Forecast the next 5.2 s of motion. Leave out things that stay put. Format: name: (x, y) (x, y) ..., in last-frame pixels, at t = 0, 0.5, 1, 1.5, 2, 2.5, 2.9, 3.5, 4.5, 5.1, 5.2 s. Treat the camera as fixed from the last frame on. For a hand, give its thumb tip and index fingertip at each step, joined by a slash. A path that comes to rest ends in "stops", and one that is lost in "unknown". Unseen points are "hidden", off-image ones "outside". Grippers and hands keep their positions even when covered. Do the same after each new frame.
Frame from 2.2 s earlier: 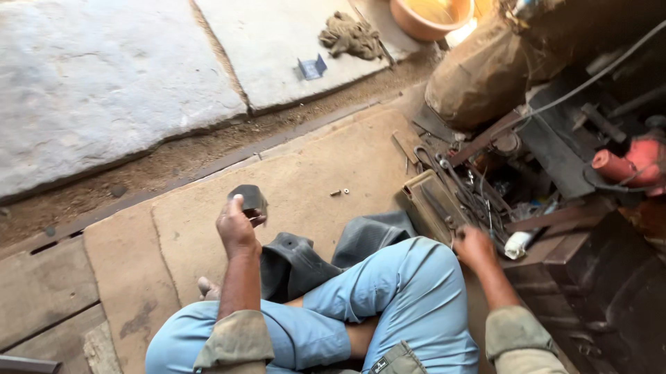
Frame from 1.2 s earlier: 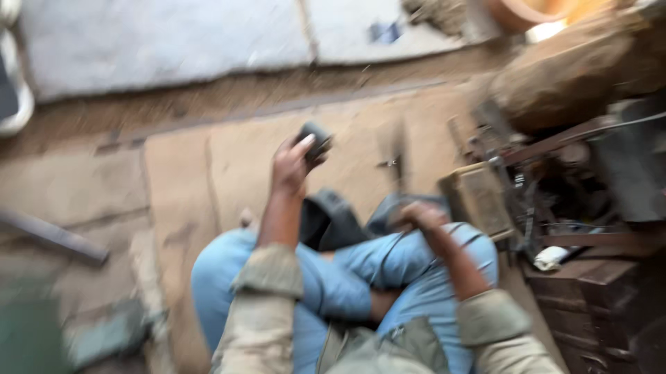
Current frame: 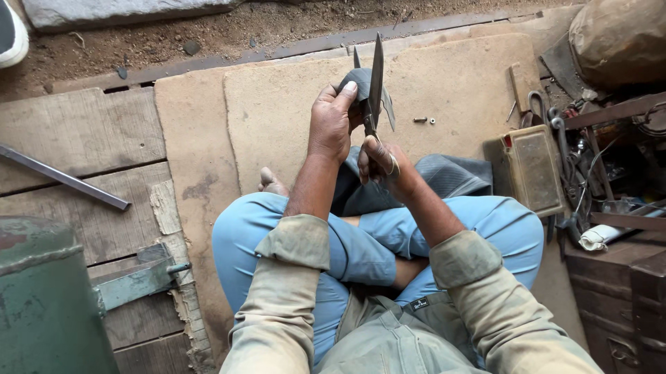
large metal scissors: (371, 123) (370, 130) (374, 125) (383, 137) (371, 123) (371, 118) (374, 120) (379, 124) (382, 126) (382, 135) (381, 133)
small black rubber patch: (358, 84) (353, 88) (358, 96) (353, 81) (361, 87) (360, 85) (360, 86) (365, 95) (369, 102) (363, 95) (363, 97)
left hand: (350, 83)/(356, 86) (354, 84)/(358, 87) (359, 90)/(362, 92) (344, 85)/(348, 85) (360, 88)/(356, 90) (362, 89)/(356, 92) (361, 89)/(356, 89) (365, 97)/(361, 94) (372, 99)/(371, 102) (364, 92)/(362, 99) (367, 95)/(365, 102)
right hand: (371, 138)/(366, 168) (358, 155)/(369, 175) (364, 150)/(377, 172) (381, 156)/(373, 181) (370, 142)/(358, 169) (366, 137)/(358, 163) (366, 142)/(366, 167) (369, 149)/(371, 168) (376, 152)/(378, 172) (372, 164)/(385, 181) (372, 163)/(382, 179)

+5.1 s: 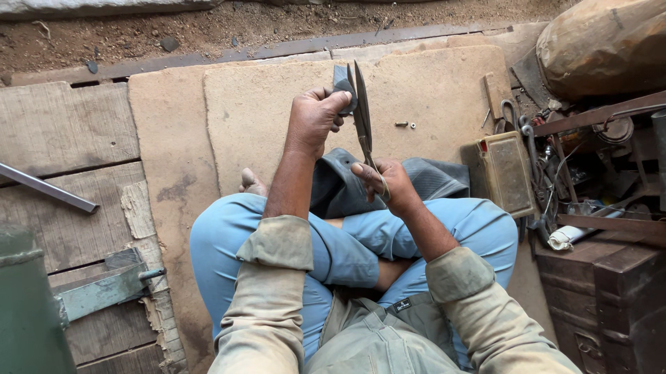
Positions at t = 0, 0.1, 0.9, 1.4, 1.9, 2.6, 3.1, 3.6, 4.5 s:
small black rubber patch: (346, 98) (346, 99) (348, 100) (351, 104) (348, 98) (354, 105) (356, 110) (357, 114) (356, 119)
left hand: (347, 94)/(345, 101) (350, 98)/(347, 105) (349, 100)/(347, 103) (353, 102)/(350, 109) (348, 95)/(346, 104) (353, 102)/(351, 109) (356, 107)/(353, 113) (357, 110)/(355, 116) (359, 114)/(357, 119)
right hand: (355, 166)/(368, 184) (355, 165)/(365, 181) (359, 157)/(362, 175) (356, 158)/(363, 175) (355, 163)/(367, 182) (360, 167)/(372, 185) (365, 165)/(373, 181) (362, 170)/(370, 184) (368, 174)/(376, 185)

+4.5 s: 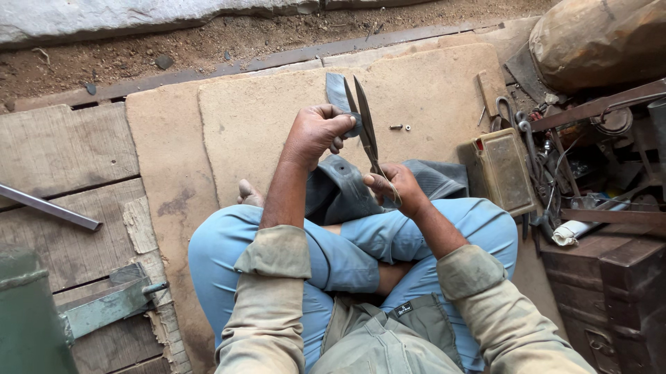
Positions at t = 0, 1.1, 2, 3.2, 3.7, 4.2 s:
large metal scissors: (369, 146) (383, 88) (392, 81) (367, 88) (364, 88) (373, 81)
small black rubber patch: (351, 124) (346, 111) (357, 111) stops
left hand: (353, 119)/(351, 123) (343, 108)/(344, 104) (348, 114)/(352, 110) stops
right hand: (365, 178)/(374, 187) (358, 123)/(355, 116) (364, 113)/(363, 114) (358, 112)/(355, 124) (361, 110)/(356, 122) (359, 115)/(358, 121)

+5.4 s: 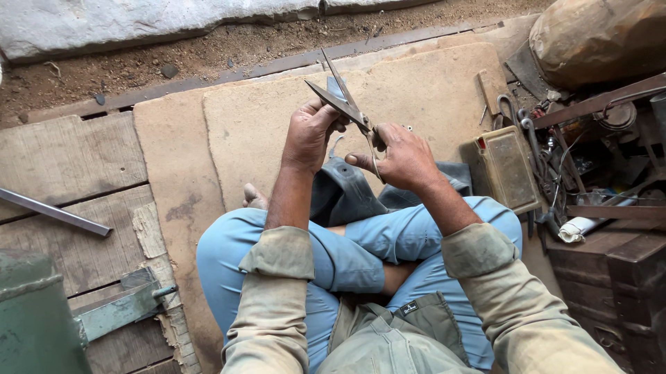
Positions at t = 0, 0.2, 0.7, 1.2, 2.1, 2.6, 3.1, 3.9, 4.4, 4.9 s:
large metal scissors: (361, 122) (361, 121) (361, 123) (392, 105) (442, 125) stops
small black rubber patch: (339, 112) (339, 113) (338, 113) (335, 104) (337, 121) (335, 111) (339, 106) (343, 102) (351, 105) (343, 109)
small metal valve stem: hidden hidden hidden hidden (400, 135) (362, 107) (345, 105) (344, 104) (347, 107) (349, 109)
right hand: (347, 163)/(379, 147) (347, 164)/(381, 150) (348, 164)/(385, 153) (373, 134)/(391, 147) (405, 137)/(399, 129) (367, 113)/(363, 107) (347, 106)/(346, 104) (350, 111)/(347, 88) (356, 108)/(355, 101) (357, 115)/(351, 107)

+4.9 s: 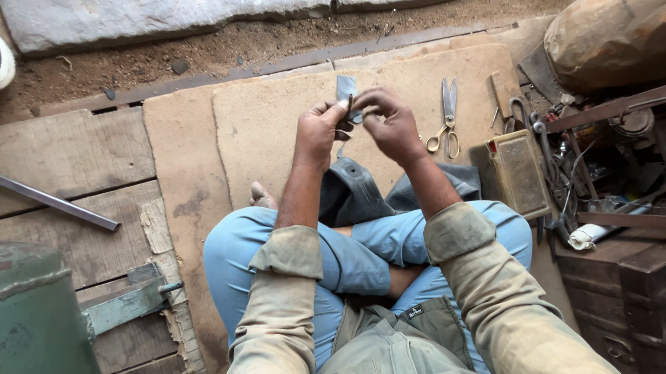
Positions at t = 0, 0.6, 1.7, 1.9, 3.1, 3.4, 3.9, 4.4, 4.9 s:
small black rubber patch: (349, 108) (349, 126) (386, 140) (390, 136) (357, 195) (357, 202) (358, 213) (349, 171) (344, 172)
black rubber inner tube: (387, 197) (387, 197) (411, 180) (409, 167) (383, 161) (370, 165) stops
small metal valve stem: (355, 109) (358, 122) hidden hidden hidden hidden hidden (350, 172) (344, 173)
left hand: (345, 101)/(350, 107) (346, 114)/(347, 126) (381, 156)/(365, 174) (389, 161)/(381, 168) (365, 161)/(335, 158) (335, 151)/(315, 154) (340, 150)/(322, 157) (339, 141)/(326, 148) (329, 141)/(323, 148)
right hand: (363, 115)/(357, 107) (361, 127)/(358, 115) (389, 136)/(389, 138) (395, 133)/(394, 137) (360, 201)/(360, 196) (365, 196)/(369, 188) (361, 216)/(366, 214) (356, 171)/(351, 169) (351, 171)/(349, 170)

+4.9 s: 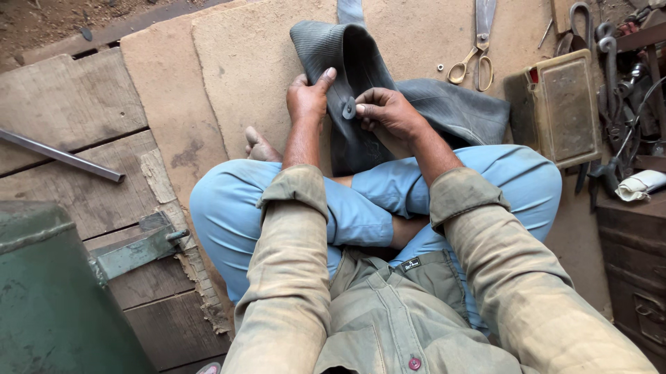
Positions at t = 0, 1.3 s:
small black rubber patch: (350, 108) (366, 106)
small metal valve stem: (350, 109) (364, 107)
left hand: (333, 69)/(327, 77) (313, 68)/(313, 81)
right hand: (357, 108)/(355, 106) (368, 102)/(370, 106)

